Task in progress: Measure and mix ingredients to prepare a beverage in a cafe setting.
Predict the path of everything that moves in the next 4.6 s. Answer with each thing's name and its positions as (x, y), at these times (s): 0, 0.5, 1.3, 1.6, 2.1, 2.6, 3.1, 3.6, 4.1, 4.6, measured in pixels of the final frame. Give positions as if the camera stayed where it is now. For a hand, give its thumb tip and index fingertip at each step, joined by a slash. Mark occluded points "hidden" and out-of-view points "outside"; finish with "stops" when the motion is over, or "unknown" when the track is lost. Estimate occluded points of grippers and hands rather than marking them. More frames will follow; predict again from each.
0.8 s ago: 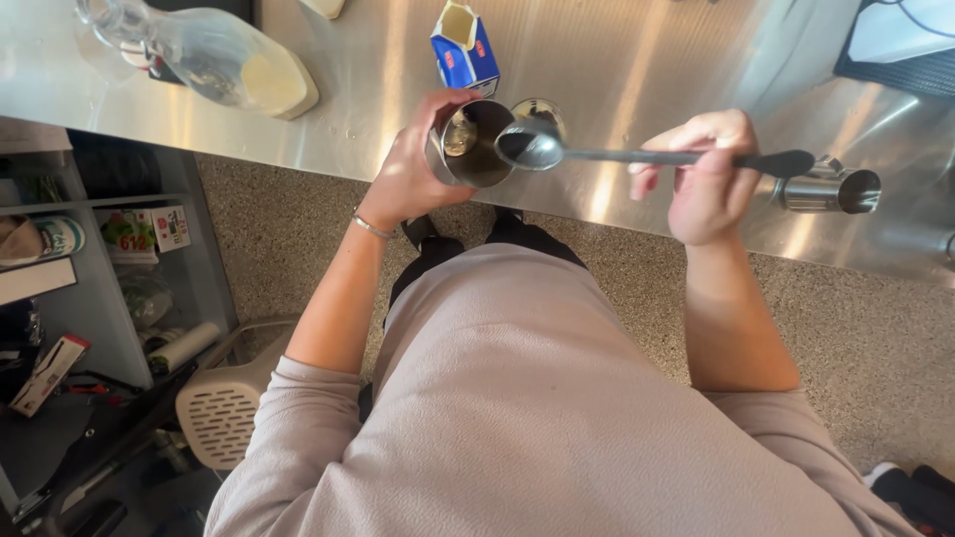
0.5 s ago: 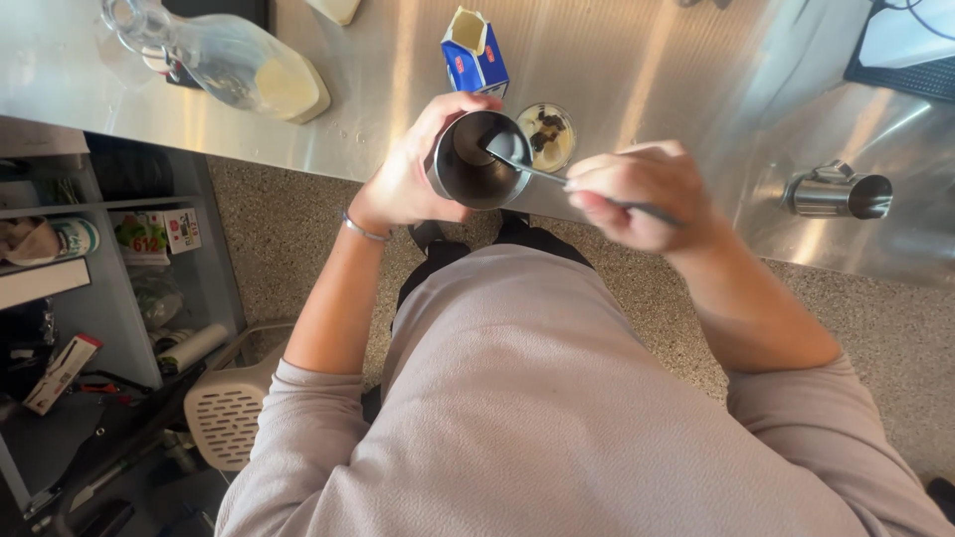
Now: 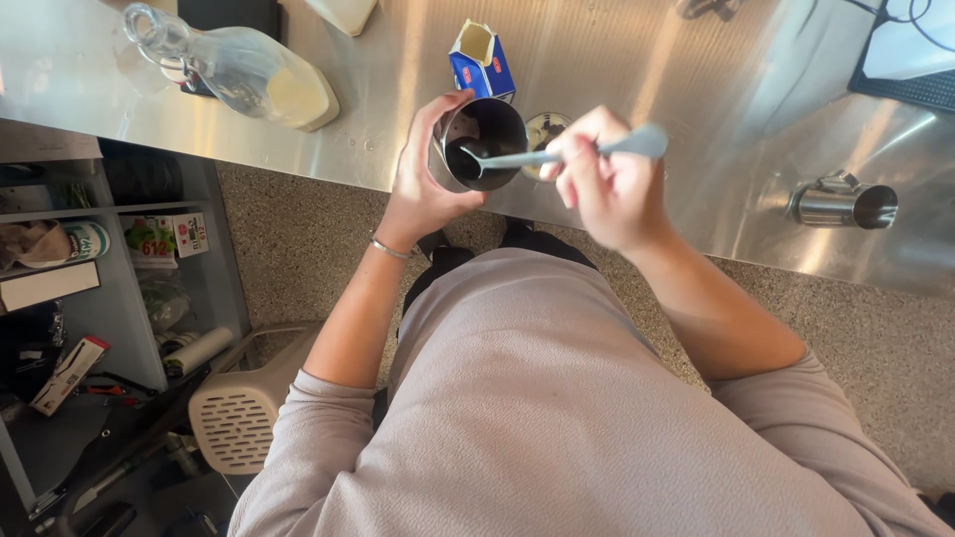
steel shaker cup: (479, 145) (473, 152) (454, 230) (464, 252) (491, 210) (501, 141) (504, 123) (503, 118) (502, 123) (540, 136)
long black spoon: (545, 157) (568, 125) (502, 263) (491, 239) (599, 150) (616, 148) (599, 144) (593, 136) (584, 134) (653, 86)
left hand: (487, 194)/(462, 99) (473, 196)/(463, 105) (392, 241)/(482, 217) (412, 260)/(498, 232) (442, 243)/(507, 196) (499, 188)/(492, 109) (506, 167)/(494, 90) (502, 158)/(485, 80) (506, 160)/(495, 82) (532, 181)/(570, 66)
right hand: (573, 138)/(565, 156) (634, 90)/(612, 110) (476, 282)/(487, 260) (460, 260)/(472, 257) (681, 92)/(646, 139) (616, 166)/(621, 161) (597, 168)/(602, 169) (589, 153)/(594, 156) (582, 144)/(585, 148) (672, 79)/(663, 85)

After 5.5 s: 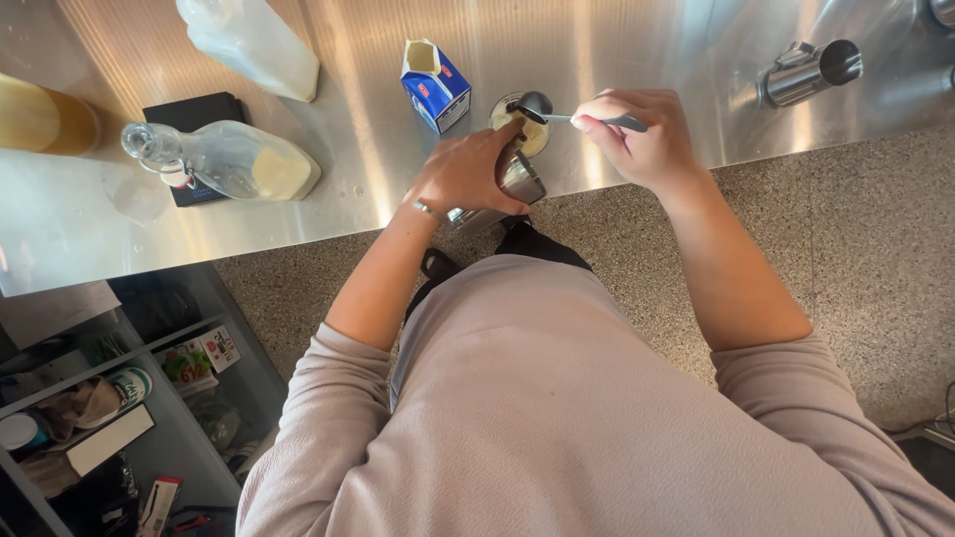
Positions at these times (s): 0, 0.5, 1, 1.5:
steel shaker cup: (510, 182) (509, 185) (570, 196) (693, 223)
long black spoon: (575, 118) (674, 87) (735, 207) (744, 269)
left hand: (525, 214)/(519, 123) (520, 228)/(494, 142) (575, 238)/(553, 149) (651, 248)/(733, 173)
right hand: (574, 116)/(585, 118) (762, 83)/(717, 87) (832, 207)/(770, 216) (733, 278)/(742, 268)

